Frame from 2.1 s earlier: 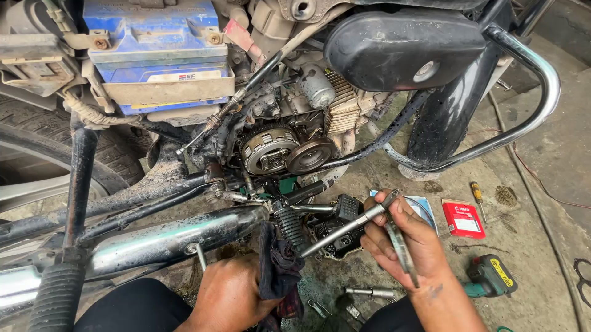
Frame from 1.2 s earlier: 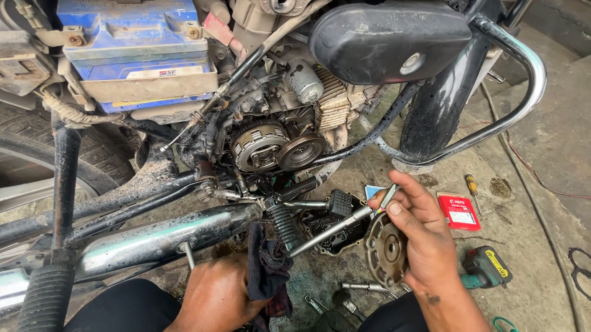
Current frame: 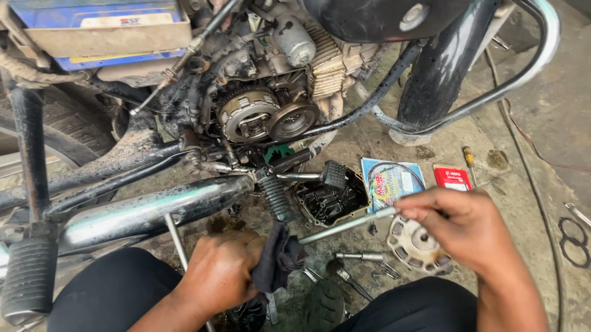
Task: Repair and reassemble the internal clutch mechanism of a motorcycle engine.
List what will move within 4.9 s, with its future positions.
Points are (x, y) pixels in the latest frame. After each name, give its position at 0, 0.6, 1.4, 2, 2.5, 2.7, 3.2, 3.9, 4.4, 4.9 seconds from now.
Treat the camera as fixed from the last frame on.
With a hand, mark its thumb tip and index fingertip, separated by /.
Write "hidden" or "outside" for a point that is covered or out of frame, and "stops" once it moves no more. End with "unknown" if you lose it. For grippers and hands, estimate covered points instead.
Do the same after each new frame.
round slotted metal cover plate: (420, 242) (420, 258) (318, 223) (313, 224) (309, 224) (309, 224) (307, 147) (301, 130) (301, 122) (305, 119)
dark cloth rag: (278, 258) (296, 261) (244, 209) (219, 194) (284, 164) (275, 166) (281, 193) stops
T-handle socket wrench: (303, 241) (318, 239) (270, 234) stops
left hand: (266, 275)/(259, 257) (287, 285)/(281, 272) (260, 211)/(222, 212) (234, 200)/(196, 199) (261, 173)/(254, 163) (252, 181)/(253, 165) (291, 158)/(281, 152) (278, 144)/(272, 140) (284, 133)/(268, 140) (284, 134)/(268, 134)
right hand: (412, 212)/(402, 203) (404, 199)/(391, 186) (301, 205)/(303, 198) (280, 180)/(285, 181) (292, 198)/(300, 198) (299, 209)/(307, 205) (321, 145)/(318, 125) (317, 135)/(319, 125) (314, 125)/(319, 117) (319, 122)/(323, 121)

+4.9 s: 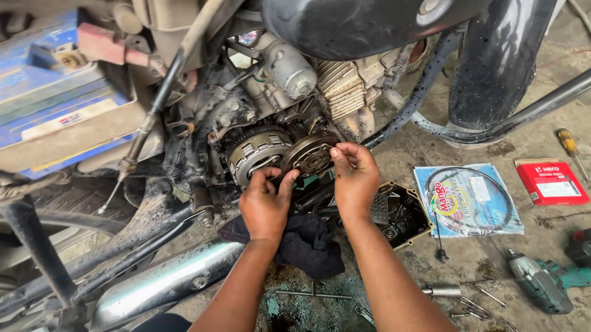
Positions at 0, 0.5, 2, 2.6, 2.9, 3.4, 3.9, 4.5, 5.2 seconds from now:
round slotted metal cover plate: (312, 159) (326, 153) (324, 157) (323, 157) (320, 157) (325, 145) (330, 134) stops
T-handle socket wrench: (314, 289) (314, 289) (314, 289) (314, 289) (314, 289) (314, 289) (314, 289) (314, 289) (387, 261)
left hand: (296, 175)/(278, 177) (301, 166)/(286, 144) (302, 165)/(290, 142) (304, 160)/(290, 145) (306, 156)/(286, 148) (330, 161)/(306, 150) (321, 152)/(307, 140) (320, 143)/(302, 137) (399, 241)/(380, 210)
right hand: (335, 150)/(340, 147) (337, 151)/(342, 149) (328, 162)/(330, 159) (331, 160)/(335, 159) (329, 159)/(334, 159) (358, 194)/(355, 189) (368, 328)/(365, 324) (331, 302)/(332, 306) (376, 272)/(393, 289)

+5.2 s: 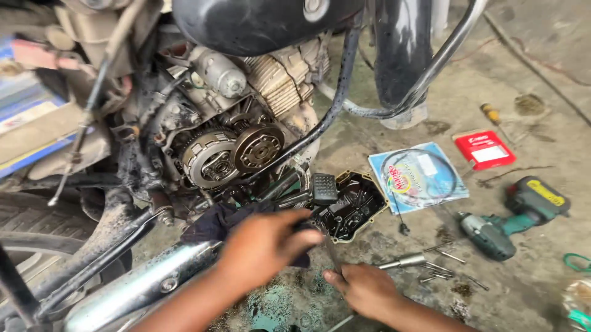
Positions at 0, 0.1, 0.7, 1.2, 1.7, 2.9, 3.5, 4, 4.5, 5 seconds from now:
T-handle socket wrench: (334, 261) (341, 266) (430, 249) (336, 227) (276, 219) (264, 226) (295, 221) (295, 213) (298, 211) (290, 211)
left hand: (318, 238)/(307, 214) (348, 245)/(339, 233) (215, 190)/(236, 205) (255, 155)/(240, 136) (259, 156)/(240, 152) (258, 153)/(236, 151) (255, 150)/(235, 149) stops
right hand: (326, 274)/(346, 288) (331, 282)/(350, 299) (403, 247)/(407, 247) (338, 224)/(324, 216) (281, 230)/(257, 246) (273, 239)/(245, 256) (298, 228)/(273, 246) (303, 214)/(283, 237) (304, 216)/(284, 239) (299, 219)/(279, 241)

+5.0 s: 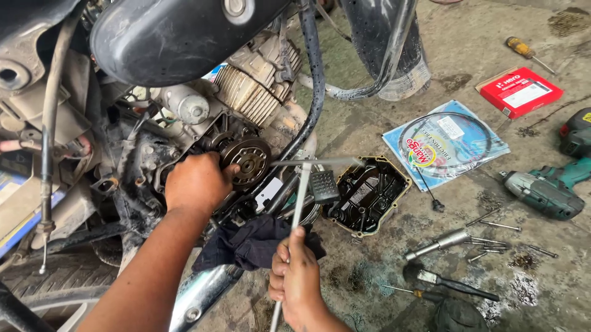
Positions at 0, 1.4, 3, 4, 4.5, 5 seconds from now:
T-handle socket wrench: (296, 221) (328, 238) (483, 35) (251, 192) (245, 191) (226, 196)
black and yellow screwdriver: (417, 294) (417, 294) (253, 154) (238, 151) stops
left hand: (238, 169)/(217, 171) (342, 182)/(364, 180) (275, 159)/(269, 134) (265, 151)/(253, 130) stops
right hand: (305, 230)/(288, 259) (396, 206)/(407, 214) (561, 74)/(545, 79) (380, 186)/(376, 147) (376, 185)/(374, 148) (369, 185)/(368, 152)

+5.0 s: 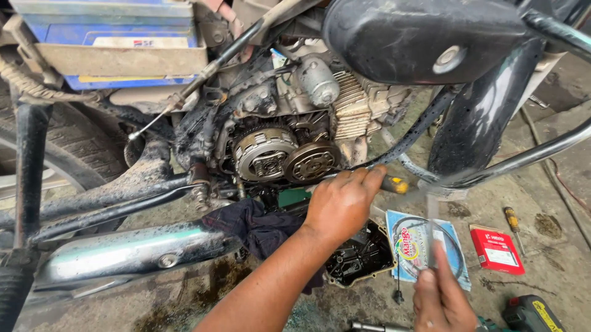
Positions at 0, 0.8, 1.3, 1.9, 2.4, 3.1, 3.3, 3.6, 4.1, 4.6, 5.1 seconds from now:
T-handle socket wrench: (431, 244) (360, 309) outside stops
short steel screwdriver bit: hidden hidden hidden (317, 298) hidden hidden hidden hidden hidden (248, 272) (251, 268)
left hand: (368, 191)/(379, 167) outside (317, 331)/outside (314, 252)/(345, 275) (259, 214)/(292, 250) (262, 237)/(283, 286) (266, 237)/(287, 285) (261, 226)/(280, 272) (259, 224)/(279, 269) (239, 216)/(279, 254) (235, 208)/(285, 249)

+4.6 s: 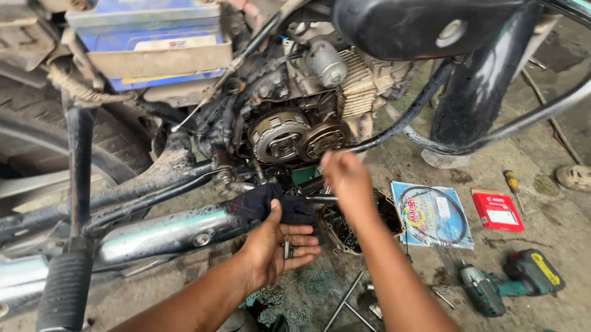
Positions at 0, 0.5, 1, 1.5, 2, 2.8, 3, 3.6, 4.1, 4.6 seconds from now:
dark cloth rag: (272, 205) (272, 205) (272, 205) (272, 205) (272, 205) (302, 261) (290, 280) (297, 276) hidden hidden
short steel screwdriver bit: (287, 249) (289, 246) (291, 243) (290, 239) (289, 234) hidden hidden hidden hidden (325, 225)
left hand: (274, 201)/(312, 232) (270, 194)/(315, 228) (272, 197)/(312, 231) (272, 194)/(312, 229) (298, 202)/(300, 227) (314, 215)/(294, 212) (297, 247)/(289, 228) (297, 298)/(281, 273) (336, 251)/(333, 257) (318, 207)/(338, 197)
right hand: (323, 163)/(322, 172) (291, 252)/(292, 240) (324, 158)/(325, 158) (316, 140)/(323, 143) (316, 146)/(320, 141) (321, 142)/(314, 150) (319, 145)/(316, 152) (321, 143)/(318, 152) (314, 144)/(303, 152) (336, 228)/(332, 215)

